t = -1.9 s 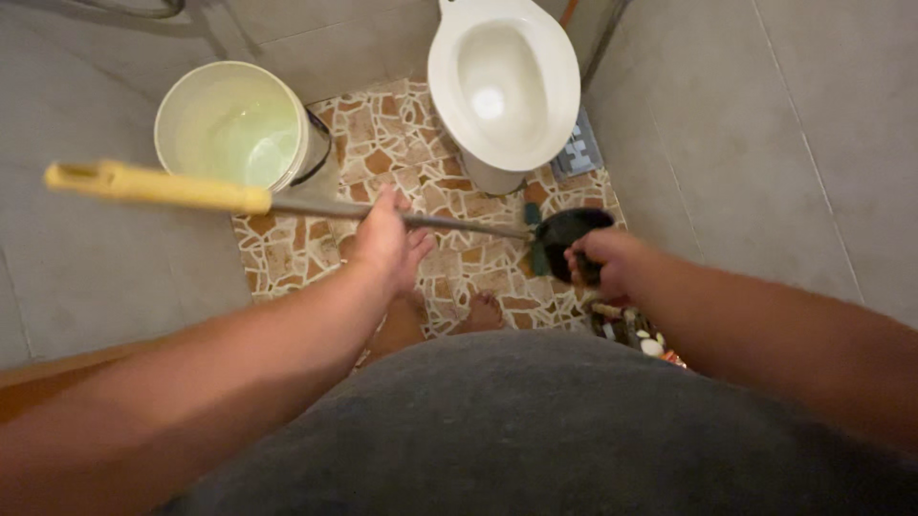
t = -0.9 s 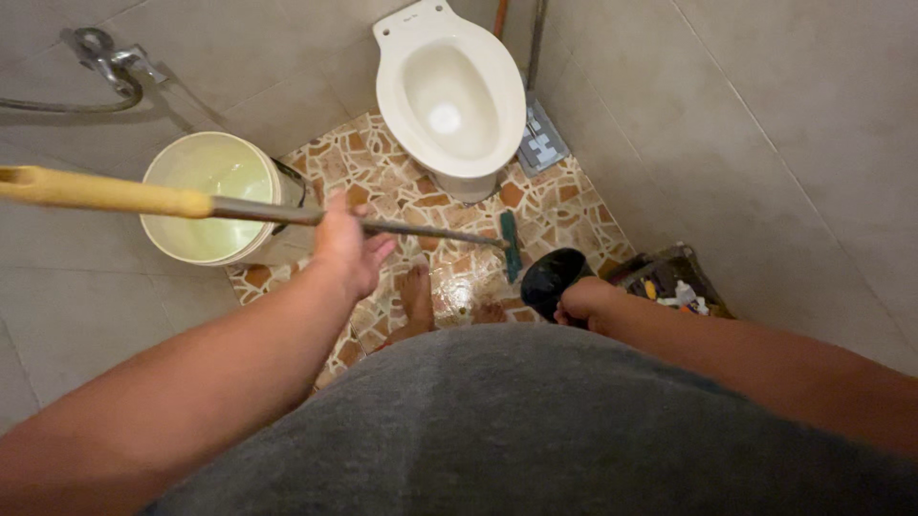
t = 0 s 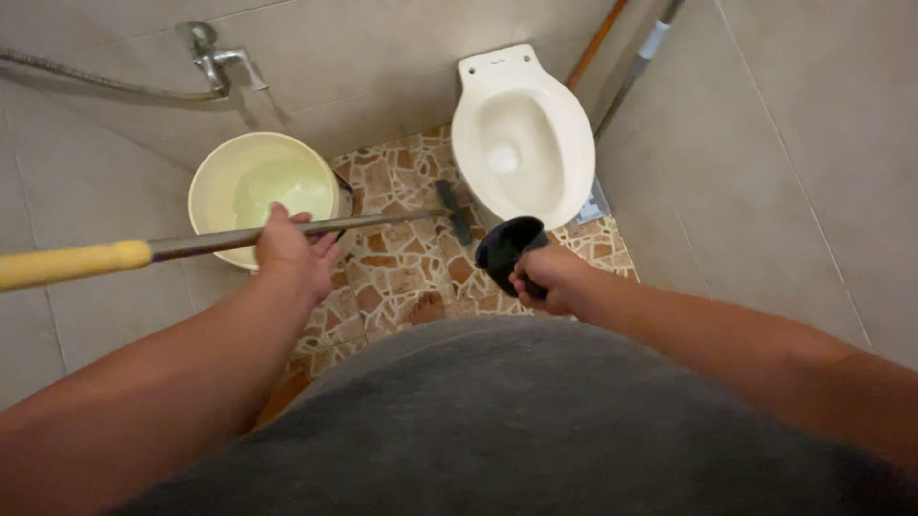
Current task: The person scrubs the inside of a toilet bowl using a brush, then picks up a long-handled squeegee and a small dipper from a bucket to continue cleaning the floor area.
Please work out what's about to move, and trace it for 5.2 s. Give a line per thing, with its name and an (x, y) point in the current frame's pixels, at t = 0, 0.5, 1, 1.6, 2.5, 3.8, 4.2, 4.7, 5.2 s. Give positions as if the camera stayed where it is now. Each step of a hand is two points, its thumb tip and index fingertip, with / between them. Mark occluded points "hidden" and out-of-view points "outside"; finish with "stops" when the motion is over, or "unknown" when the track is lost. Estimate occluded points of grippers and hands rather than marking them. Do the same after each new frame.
long-handled scrub brush with yellow grip: (237, 239) (214, 224) (201, 256) (272, 313) (314, 350) outside (165, 466) (191, 506) outside
black plastic dipper: (511, 254) (484, 216) (499, 265) (578, 298) (627, 337) (83, 423) stops
left hand: (273, 203)/(311, 213) (176, 196)/(235, 206) (185, 228)/(231, 234) (291, 278)/(331, 287) (246, 353)/(300, 339) (110, 471)/(207, 421) outside outside outside
right hand: (519, 267)/(515, 268) (510, 228)/(507, 230) (521, 290)/(520, 295) (575, 312)/(574, 315) (613, 332)/(612, 334) (308, 431)/(309, 360) (330, 362)/(332, 341) (296, 430)/(309, 399) (292, 404)/(300, 380)

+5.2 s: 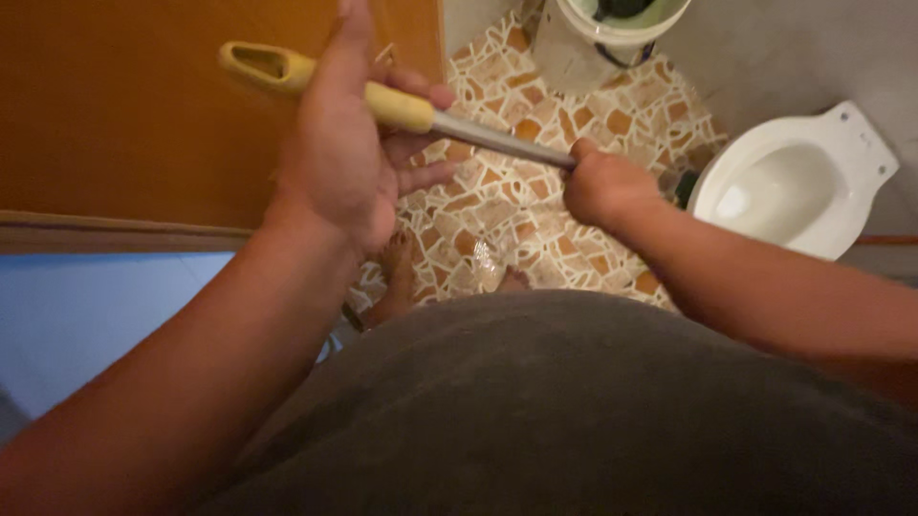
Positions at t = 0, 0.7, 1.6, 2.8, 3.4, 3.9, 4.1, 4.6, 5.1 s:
long-handled scrub brush with yellow grip: (466, 132) (536, 149) (476, 157) (564, 148) (512, 131) (490, 163) (507, 176) (537, 166) (540, 153)
left hand: (340, 13)/(410, 89) (464, 81)/(507, 130) (356, 81)/(409, 124) (505, 89)/(537, 131) (429, 55)/(477, 101) (342, 67)/(425, 127) (409, 69)/(462, 137) (455, 52)/(493, 122) (464, 51)/(506, 130)
right hand: (564, 175)/(580, 168) (582, 170)/(599, 160) (545, 182)/(567, 175) (596, 166)/(611, 158) (572, 163)/(586, 156) (552, 193)/(568, 186) (566, 215)/(579, 209) (579, 208)/(589, 199) (579, 179)/(592, 171)

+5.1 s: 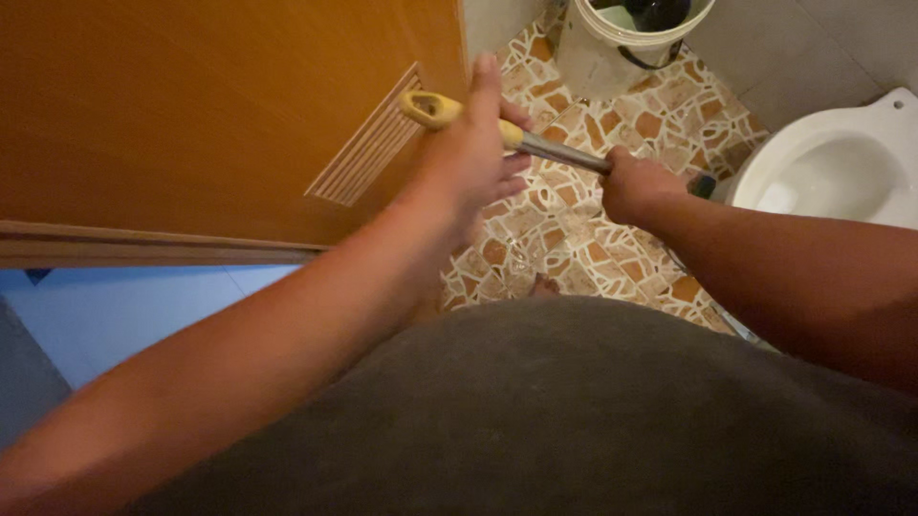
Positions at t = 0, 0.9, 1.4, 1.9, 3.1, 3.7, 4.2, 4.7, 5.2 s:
long-handled scrub brush with yellow grip: (556, 152) (662, 179) (745, 298) (806, 365) (724, 363) (723, 328) (717, 364) (704, 344) (689, 319)
left hand: (482, 52)/(524, 128) (756, 145)/(707, 177) (766, 395)/(887, 399) outside/(910, 449) (777, 438)/(762, 413) (751, 388)/(751, 381) (780, 438)/(772, 423) (737, 413)/(734, 403) (710, 363)/(702, 362)
right hand: (596, 178)/(608, 171) (704, 190)/(672, 194) (762, 249)/(746, 233) (723, 281)/(680, 287) (714, 290)/(724, 293) (706, 283)/(713, 286) (706, 299)/(685, 282) (719, 284)/(693, 271) (695, 261)/(664, 245)

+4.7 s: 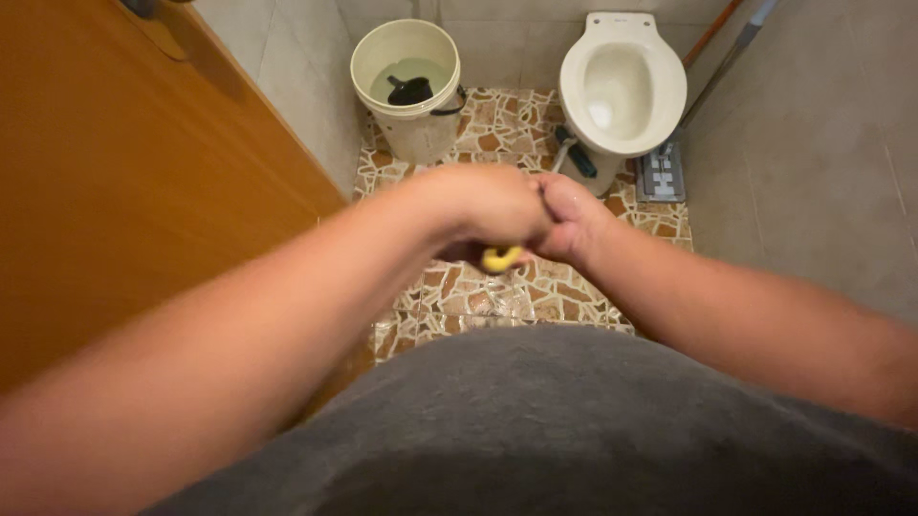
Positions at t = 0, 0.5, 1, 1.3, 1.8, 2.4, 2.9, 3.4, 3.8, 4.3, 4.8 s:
long-handled scrub brush with yellow grip: (525, 226) (517, 221) (499, 193) (508, 193) (472, 187) (486, 212) (466, 166) (443, 206) (458, 203) (481, 140) (477, 88)
left hand: (536, 243)/(539, 240) (528, 232)/(523, 237) (487, 215)/(480, 216) (485, 202)/(477, 209) (451, 192)/(447, 205) (467, 230)/(462, 241) (441, 181)/(436, 192) (425, 231)/(422, 235) (436, 226)/(425, 237) (433, 171)/(426, 169) (425, 100)/(421, 103)
right hand: (523, 187)/(502, 193) (504, 187)/(480, 194) (558, 196)/(555, 195) (571, 198)/(571, 194) (512, 206)/(518, 173) (528, 213)/(532, 182) (524, 209)/(530, 175) (524, 207)/(528, 189) (533, 216)/(538, 203) (534, 179)/(537, 174) (539, 120)/(538, 122)

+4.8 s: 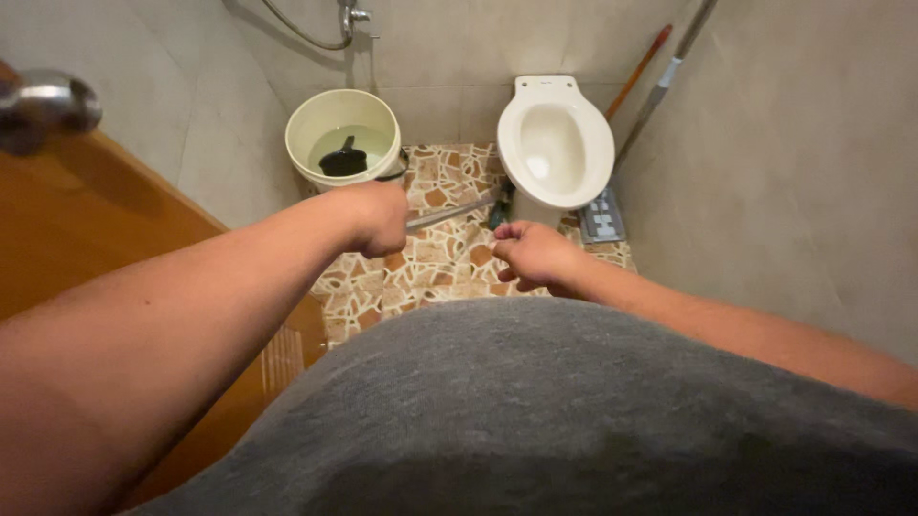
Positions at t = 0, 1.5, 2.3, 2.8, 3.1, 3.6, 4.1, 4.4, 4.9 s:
long-handled scrub brush with yellow grip: (427, 219) (401, 121) (391, 129) (390, 128) (366, 150) (383, 153) (556, 215) (648, 260) (656, 269)
left hand: (376, 239)/(372, 238) (382, 142)/(349, 142) (341, 142)/(360, 149) (331, 149)/(364, 157) (331, 175)/(312, 178) (381, 163)/(369, 175) (502, 139)/(481, 188) (499, 148)/(488, 176) (528, 160)/(517, 180)
right hand: (492, 246)/(492, 241) (474, 177)/(476, 182) (474, 181)/(474, 186) (469, 185)/(470, 190) (455, 182)/(457, 188) (429, 152)/(409, 189) (532, 186)/(528, 188) (615, 222)/(617, 225) (625, 236)/(635, 240)

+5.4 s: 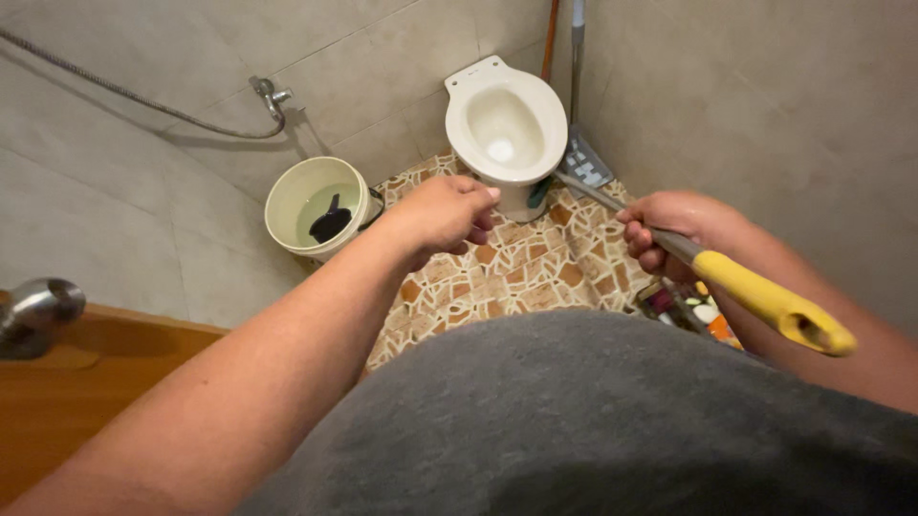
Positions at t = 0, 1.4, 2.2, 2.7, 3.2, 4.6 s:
long-handled scrub brush with yellow grip: (677, 247) (636, 260) (664, 273) (738, 289) (772, 257) (814, 154)
left hand: (496, 193)/(495, 213) (512, 222)/(510, 238) (486, 245)/(483, 262) (529, 236)/(524, 254) (596, 191)/(586, 212) (628, 108)/(625, 125)
right hand: (626, 216)/(638, 222) (594, 235)/(604, 236) (626, 244)/(629, 248) (692, 256)/(704, 262) (702, 224)/(720, 228) (748, 144)/(759, 145)

